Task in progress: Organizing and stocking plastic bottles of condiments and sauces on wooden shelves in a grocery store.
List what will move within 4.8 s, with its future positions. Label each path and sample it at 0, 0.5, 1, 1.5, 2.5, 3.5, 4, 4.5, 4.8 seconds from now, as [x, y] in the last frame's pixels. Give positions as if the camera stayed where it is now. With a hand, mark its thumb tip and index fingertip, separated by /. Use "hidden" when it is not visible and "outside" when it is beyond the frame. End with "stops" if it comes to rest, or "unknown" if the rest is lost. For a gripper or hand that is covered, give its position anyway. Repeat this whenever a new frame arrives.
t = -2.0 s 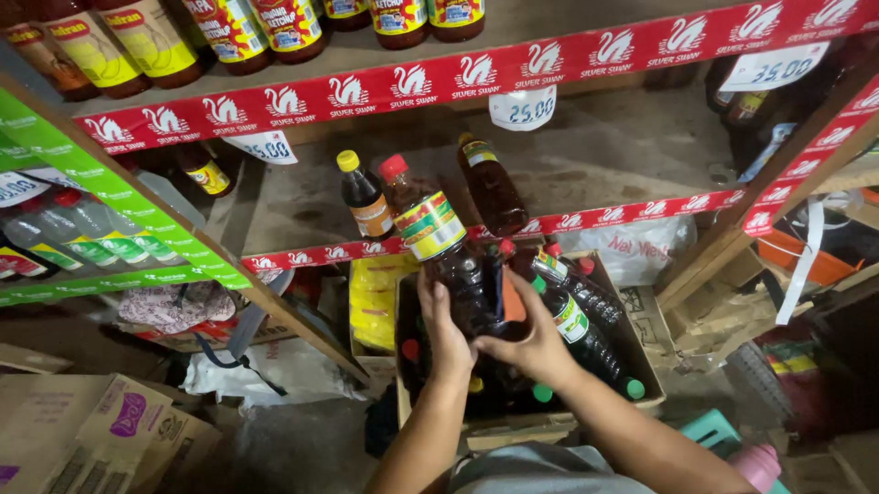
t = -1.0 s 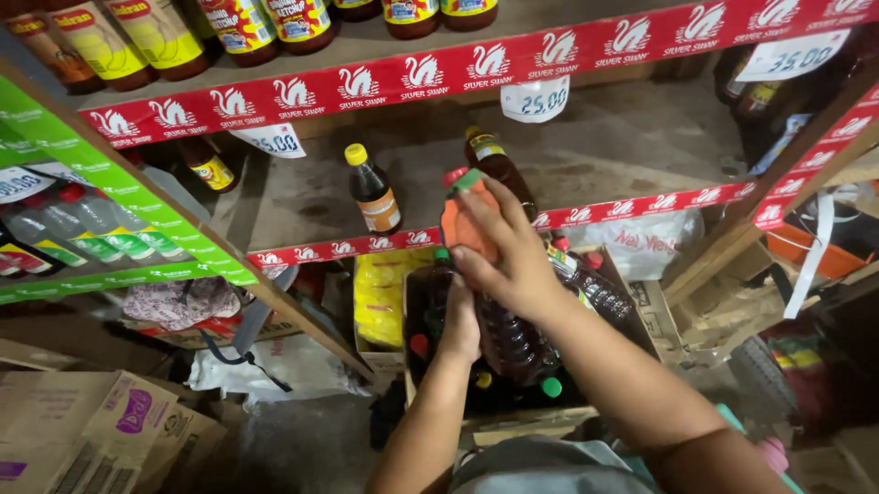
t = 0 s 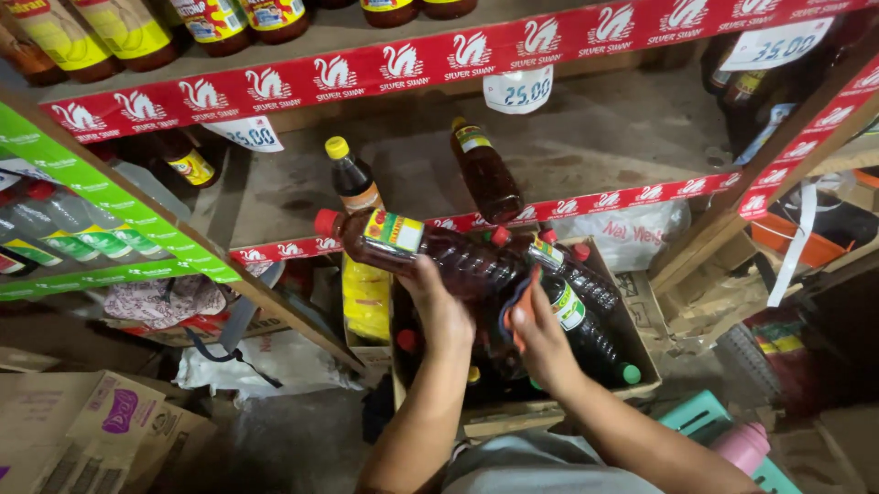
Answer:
red-capped vinegar bottle: [426, 255] [497, 264] [592, 196] [596, 177] [593, 163] stops
orange and green cleaning rag: [514, 313] [572, 278] [630, 234] [625, 191] [629, 185] [546, 192] [525, 288] [519, 345] [541, 265]
large yellow-capped amber bottle: [486, 172] [486, 172] [486, 172] [493, 177] [507, 239] [507, 241] [499, 208] [497, 237] [466, 243]
left hand: [422, 260]/[396, 250] [478, 249]/[456, 213] [503, 198]/[469, 211] [503, 191]/[486, 204] [476, 305]/[489, 264] [516, 325]/[489, 249] [509, 305]/[461, 247] [474, 260]/[504, 230] [436, 233]/[487, 229]
right hand: [517, 310]/[516, 283] [595, 271]/[569, 253] [613, 240]/[611, 219] [610, 178]/[610, 180] [621, 202]/[635, 165] [525, 219]/[555, 166] [506, 305]/[538, 244] [565, 294]/[508, 274] [539, 268]/[544, 250]

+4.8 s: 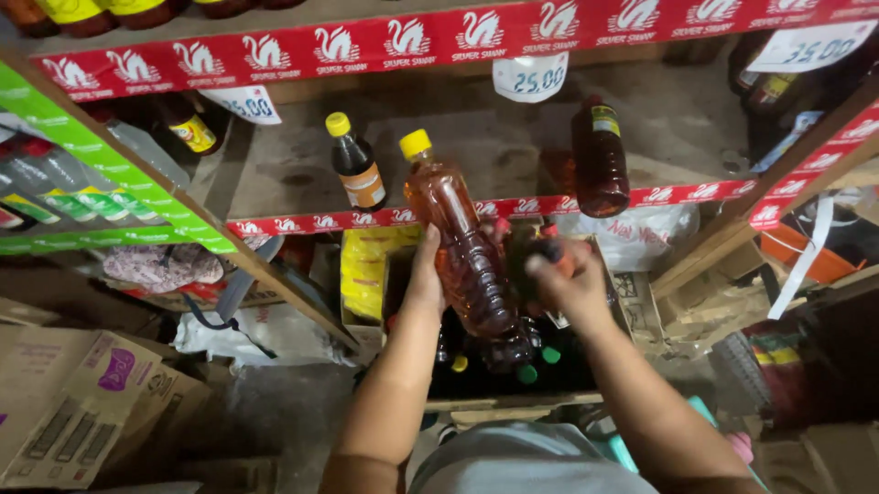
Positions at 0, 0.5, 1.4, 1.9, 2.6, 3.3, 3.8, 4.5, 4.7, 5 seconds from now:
orange and green cleaning rag: [538, 261] [438, 185] [464, 185] [441, 169] [460, 186] stops
large yellow-capped amber bottle: [459, 236] [468, 266] [348, 241] [381, 230] [569, 161] outside outside outside stops
left hand: [429, 223]/[483, 222] [405, 240]/[452, 210] [317, 266]/[339, 232] [346, 227]/[380, 211] [534, 189]/[545, 153] outside outside [681, 16]/outside [623, 196]/[649, 161] [534, 284]/[536, 262]
right hand: [534, 266]/[542, 247] [427, 237]/[422, 183] [460, 195]/[479, 149] [448, 201]/[466, 164] [543, 269]/[587, 174] outside outside [691, 30]/outside [647, 173]/[671, 131] [577, 291]/[574, 266]

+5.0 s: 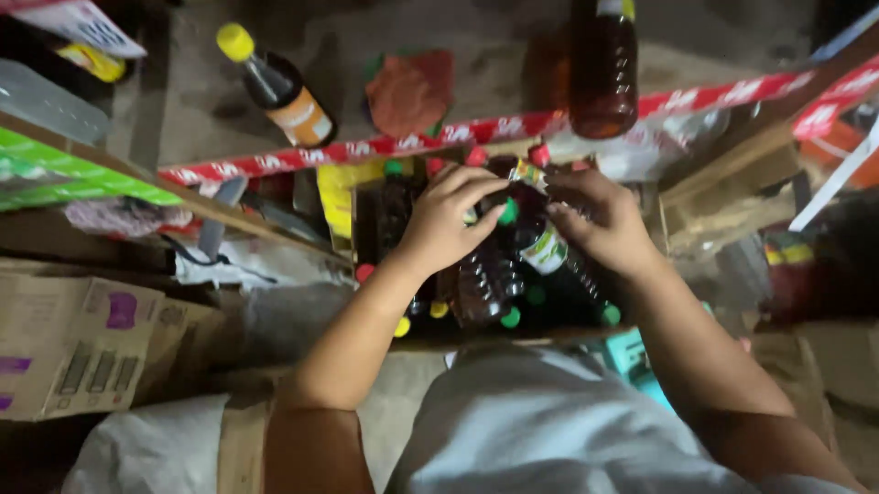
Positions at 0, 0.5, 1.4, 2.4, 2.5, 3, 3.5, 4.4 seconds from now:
green-capped fish sauce bottle: [549, 257] [537, 233] [582, 243] outside outside hidden hidden outside
left hand: [500, 211]/[502, 184] [500, 236]/[494, 197] [520, 247]/[517, 202] outside outside unknown
right hand: [554, 214]/[553, 182] [527, 266]/[556, 202] [565, 259]/[602, 202] [829, 110]/outside outside unknown

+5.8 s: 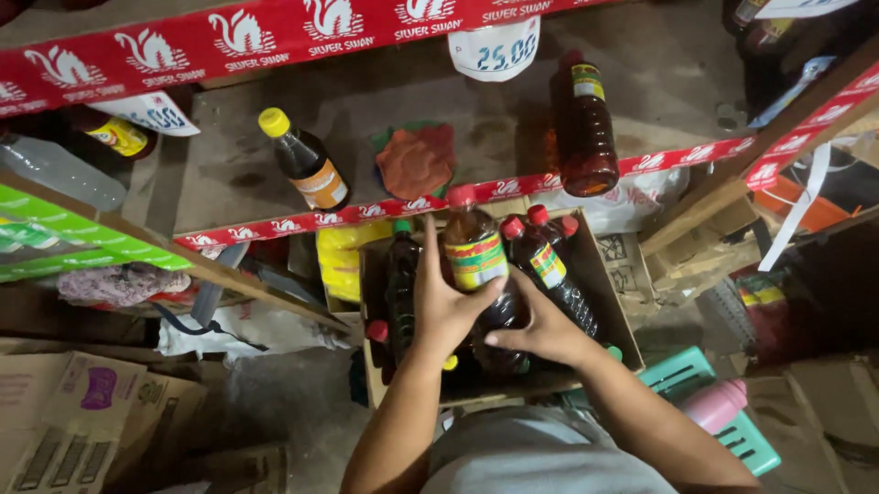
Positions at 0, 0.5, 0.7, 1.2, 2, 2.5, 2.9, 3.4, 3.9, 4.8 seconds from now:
red-capped vinegar bottle: [483, 277] [519, 215] [531, 201] [560, 215] [571, 213] [574, 211] [561, 205] [581, 173] outside outside
left hand: [503, 281]/[426, 214] [541, 259]/[461, 176] [550, 265]/[489, 186] [557, 285]/[511, 210] [571, 305]/[525, 219] [572, 297]/[528, 216] [584, 281]/[539, 195] [615, 254]/[530, 150] outside outside
right hand: [488, 342]/[498, 261] [495, 314]/[543, 229] [506, 301]/[560, 222] [556, 307]/[551, 229] [595, 303]/[532, 242] [594, 303]/[542, 242] [556, 303]/[577, 212] [549, 288]/[609, 185] [658, 43]/outside outside

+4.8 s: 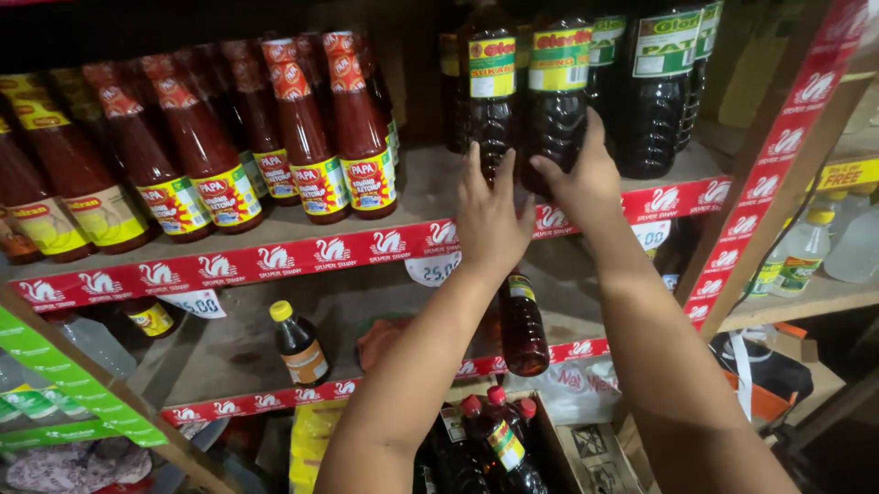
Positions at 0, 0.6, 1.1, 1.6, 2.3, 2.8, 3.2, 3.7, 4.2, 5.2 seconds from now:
red-capped vinegar bottle: [556, 89] hidden hidden hidden hidden hidden hidden hidden hidden [560, 178]
red-capped vinegar bottle: [505, 450] [505, 450] [506, 441] [505, 440] [404, 467] [411, 465] [409, 466] [402, 466] [413, 469] [494, 404]
red-capped vinegar bottle: [507, 414] [507, 414] [507, 414] [507, 414] [507, 414] [509, 432] [521, 442] [538, 434] [564, 448] [611, 411]
left hand: [530, 200]/[510, 151] [498, 355]/[493, 332] [438, 472]/[418, 442] [438, 481]/[425, 451] outside/[422, 465] outside/[426, 468] outside/[424, 469] [405, 493]/[419, 467] [409, 493]/[427, 466] [501, 442]/[487, 383]
right hand: [534, 163]/[589, 104] [525, 293]/[546, 266] [517, 490]/[523, 423] [505, 479]/[519, 424] [415, 471]/[431, 422] [494, 457]/[535, 408] [509, 459]/[543, 416] [573, 439]/[548, 388] [619, 417]/[559, 396] [595, 453]/[611, 392]

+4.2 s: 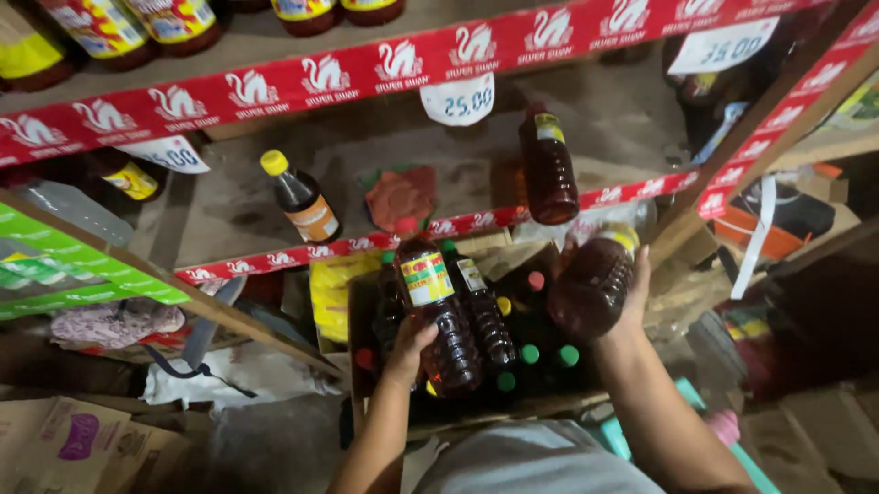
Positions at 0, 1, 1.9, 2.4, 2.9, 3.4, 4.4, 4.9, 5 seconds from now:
red-capped vinegar bottle: [435, 309] [552, 227] outside outside outside outside outside outside outside
red-capped vinegar bottle: [595, 281] [681, 240] outside outside outside outside outside stops
left hand: [433, 329]/[446, 306] [549, 272]/[529, 213] outside outside outside outside outside outside outside
right hand: [650, 250]/[585, 235] [631, 283]/[649, 224] outside outside outside outside [543, 59]/outside [538, 10]/outside outside

